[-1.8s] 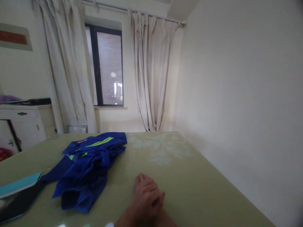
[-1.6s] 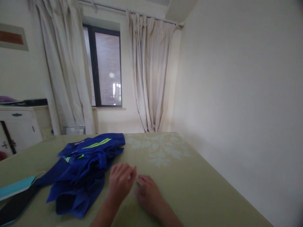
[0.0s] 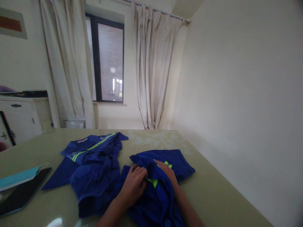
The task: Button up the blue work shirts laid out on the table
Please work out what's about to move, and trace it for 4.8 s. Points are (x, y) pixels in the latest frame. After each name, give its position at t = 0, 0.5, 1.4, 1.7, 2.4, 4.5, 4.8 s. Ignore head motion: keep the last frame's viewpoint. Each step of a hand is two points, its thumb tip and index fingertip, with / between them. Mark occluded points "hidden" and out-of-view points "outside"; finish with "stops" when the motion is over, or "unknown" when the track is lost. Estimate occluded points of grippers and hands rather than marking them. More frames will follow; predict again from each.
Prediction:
blue work shirt with reflective stripes: (154, 186) (151, 197) (160, 194) (165, 204) (165, 209) (155, 174) (156, 172)
left hand: (141, 181)/(147, 181) (130, 163)/(129, 170) (140, 169)/(137, 165) (141, 175)/(137, 177) (154, 177)/(153, 169) (143, 206)/(143, 189) (142, 189)/(144, 173)
right hand: (157, 169)/(152, 161) (160, 189)/(156, 185) (195, 155)/(191, 155) unknown

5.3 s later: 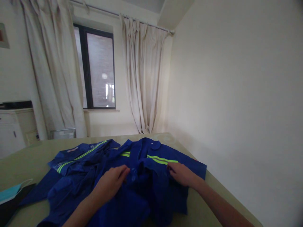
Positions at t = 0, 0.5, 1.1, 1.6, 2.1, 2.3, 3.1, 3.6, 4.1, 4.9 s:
blue work shirt with reflective stripes: (144, 180) (142, 176) (139, 169) (139, 169) (140, 168) (139, 170) stops
left hand: (129, 171)/(130, 175) (140, 185)/(136, 172) (134, 171)/(133, 165) (133, 174)/(135, 175) (149, 205)/(150, 190) (144, 198)/(150, 197) (146, 198)/(145, 195) (148, 208)/(148, 205) (143, 196)/(145, 199) (138, 179)/(139, 180)
right hand: (170, 172)/(167, 171) (157, 162)/(159, 155) (142, 176)/(148, 165) (136, 201)/(137, 184) (148, 168)/(149, 164) (149, 168)/(148, 164) (146, 171)/(144, 169) (145, 174)/(145, 168) (145, 175)/(144, 173) (145, 172)/(145, 170)

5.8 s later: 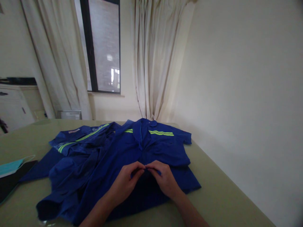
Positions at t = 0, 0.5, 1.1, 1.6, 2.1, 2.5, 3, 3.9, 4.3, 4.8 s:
left hand: (144, 171)/(147, 173) (144, 169)/(145, 172) (143, 168)/(143, 168) (142, 172)/(146, 171) (142, 172)/(147, 168) (143, 172)/(144, 170) (142, 175)/(141, 173) (139, 178)/(141, 175) (140, 183)/(140, 180) (151, 202)/(148, 202)
right hand: (149, 167)/(145, 165) (147, 171)/(144, 173) (145, 173)/(146, 170) (143, 174)/(146, 170) (145, 173)/(147, 167) (143, 173)/(145, 169) (144, 174)/(145, 171) (144, 178)/(144, 175) (144, 179)/(143, 175) (147, 171)/(145, 171)

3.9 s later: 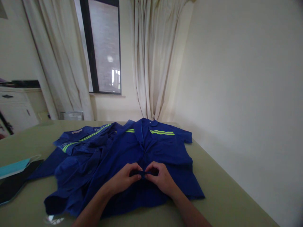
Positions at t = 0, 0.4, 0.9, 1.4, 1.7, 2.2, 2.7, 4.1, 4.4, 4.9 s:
left hand: (141, 177)/(142, 174) (141, 181)/(141, 178) (152, 199)/(150, 199) (145, 181)/(148, 175) (145, 177)/(149, 173) (153, 172)/(153, 168) (153, 175)/(151, 169) (148, 168)/(147, 168) (149, 169)/(149, 163) (146, 164)/(146, 164)
right hand: (145, 176)/(145, 173) (145, 177)/(144, 173) (148, 170)/(146, 169) (153, 173)/(150, 159) (154, 164)/(153, 160) (150, 163)/(151, 163) (150, 165)/(150, 164) (156, 167)/(152, 169) (156, 170)/(152, 170) (154, 174)/(147, 174)

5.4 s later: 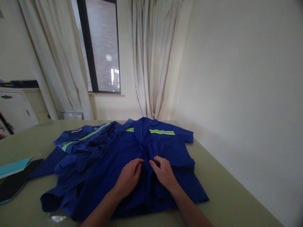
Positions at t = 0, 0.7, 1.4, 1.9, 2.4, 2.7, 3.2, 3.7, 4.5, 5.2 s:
blue work shirt with reflective stripes: (145, 163) (146, 164) (146, 164) (146, 164) (144, 164) (145, 165) (145, 165) (145, 165) (144, 163) (153, 161)
left hand: (144, 166)/(148, 163) (144, 167)/(147, 167) (144, 167)/(147, 168) (144, 167)/(147, 169) (142, 169)/(143, 168) (141, 170)/(144, 169) (146, 167)/(144, 167) (144, 169)/(149, 166) (140, 174)/(145, 166) (156, 153)/(158, 147)
right hand: (150, 160)/(155, 169) (150, 166)/(148, 167) (150, 168)/(147, 169) (149, 168)/(147, 168) (147, 168)/(145, 169) (148, 169)/(147, 170) (149, 170)/(147, 171) (146, 166)/(150, 168) (150, 155)/(150, 153) (160, 150)/(158, 144)

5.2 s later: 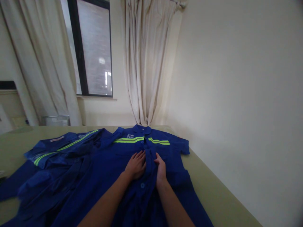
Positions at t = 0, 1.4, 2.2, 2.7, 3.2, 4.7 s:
blue work shirt with reflective stripes: (143, 172) (134, 175) (135, 176) (135, 176) (135, 180) (134, 179)
left hand: (146, 162)/(149, 155) (129, 174)/(134, 165) (128, 171)/(134, 166) (129, 172)/(133, 170) (130, 178)/(132, 178) (130, 170)/(133, 170)
right hand: (151, 159)/(149, 152) (137, 166)/(137, 161) (133, 170)/(137, 166) (133, 172)/(136, 171) (136, 176)/(136, 178) (136, 173)/(132, 169)

